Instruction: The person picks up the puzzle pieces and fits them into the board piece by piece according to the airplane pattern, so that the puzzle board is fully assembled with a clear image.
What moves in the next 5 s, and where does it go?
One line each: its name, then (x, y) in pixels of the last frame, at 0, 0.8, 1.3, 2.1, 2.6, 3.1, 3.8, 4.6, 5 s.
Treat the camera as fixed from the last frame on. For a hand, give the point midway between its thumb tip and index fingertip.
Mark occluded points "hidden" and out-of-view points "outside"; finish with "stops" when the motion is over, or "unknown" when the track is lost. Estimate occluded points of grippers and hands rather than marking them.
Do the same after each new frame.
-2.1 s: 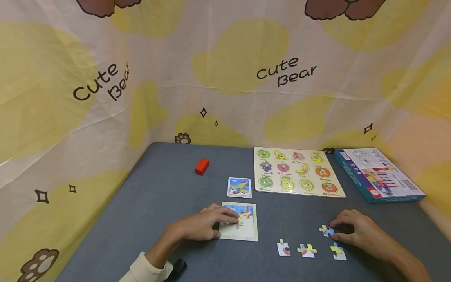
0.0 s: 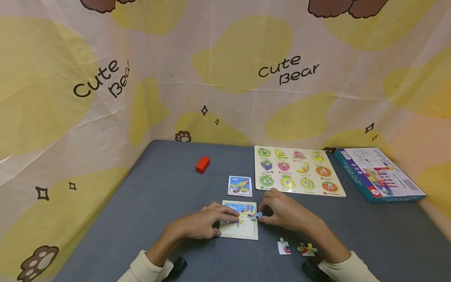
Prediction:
white puzzle piece with red curve: (283, 248) (283, 248) (283, 248) (283, 248) (283, 248) (283, 248) (283, 248) (275, 242) (257, 233)
right hand: (257, 217) (248, 222) (245, 220) (247, 217) (251, 216) (274, 240) (283, 253) (275, 247) (259, 237)

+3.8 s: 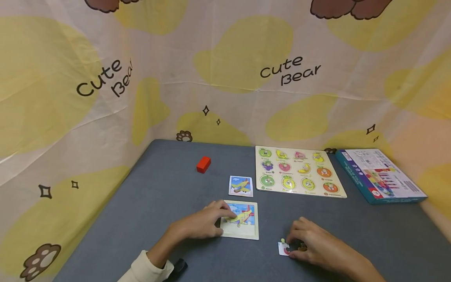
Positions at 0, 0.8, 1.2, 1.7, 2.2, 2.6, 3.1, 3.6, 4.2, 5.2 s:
white puzzle piece with red curve: (284, 248) (276, 242) (258, 233) (238, 230) (230, 229) stops
right hand: (284, 253) (276, 247) (260, 237) (239, 231) (232, 230) (230, 229) (228, 228) (230, 228) (236, 227) (297, 243)

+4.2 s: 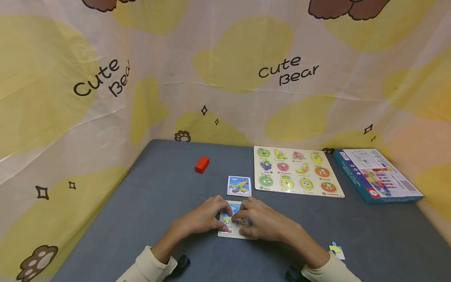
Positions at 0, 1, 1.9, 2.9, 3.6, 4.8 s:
red, yellow and white puzzle piece: hidden (305, 249) (306, 249) (297, 239) (262, 226) (239, 228)
right hand: (234, 227) (296, 243) (307, 254) (298, 244) (264, 229) (240, 230)

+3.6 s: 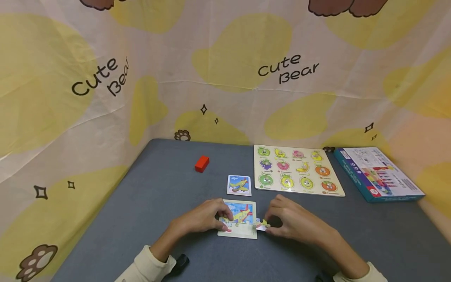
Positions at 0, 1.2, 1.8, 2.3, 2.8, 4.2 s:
red, yellow and white puzzle piece: (261, 226) (238, 227) stops
right hand: (264, 228) (239, 230) (237, 231) (237, 231) (239, 229) (323, 242)

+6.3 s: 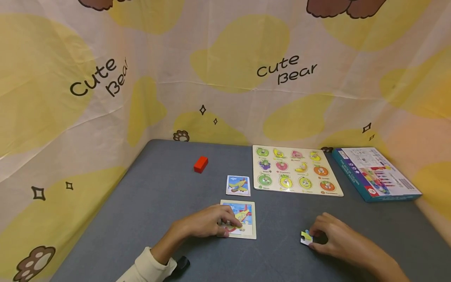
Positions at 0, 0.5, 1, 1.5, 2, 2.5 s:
yellow and white puzzle piece with blue tab: (307, 237) (278, 225) (256, 227) (248, 228) stops
right hand: (307, 244) (278, 230) (257, 230) (250, 231) (248, 231) (244, 232)

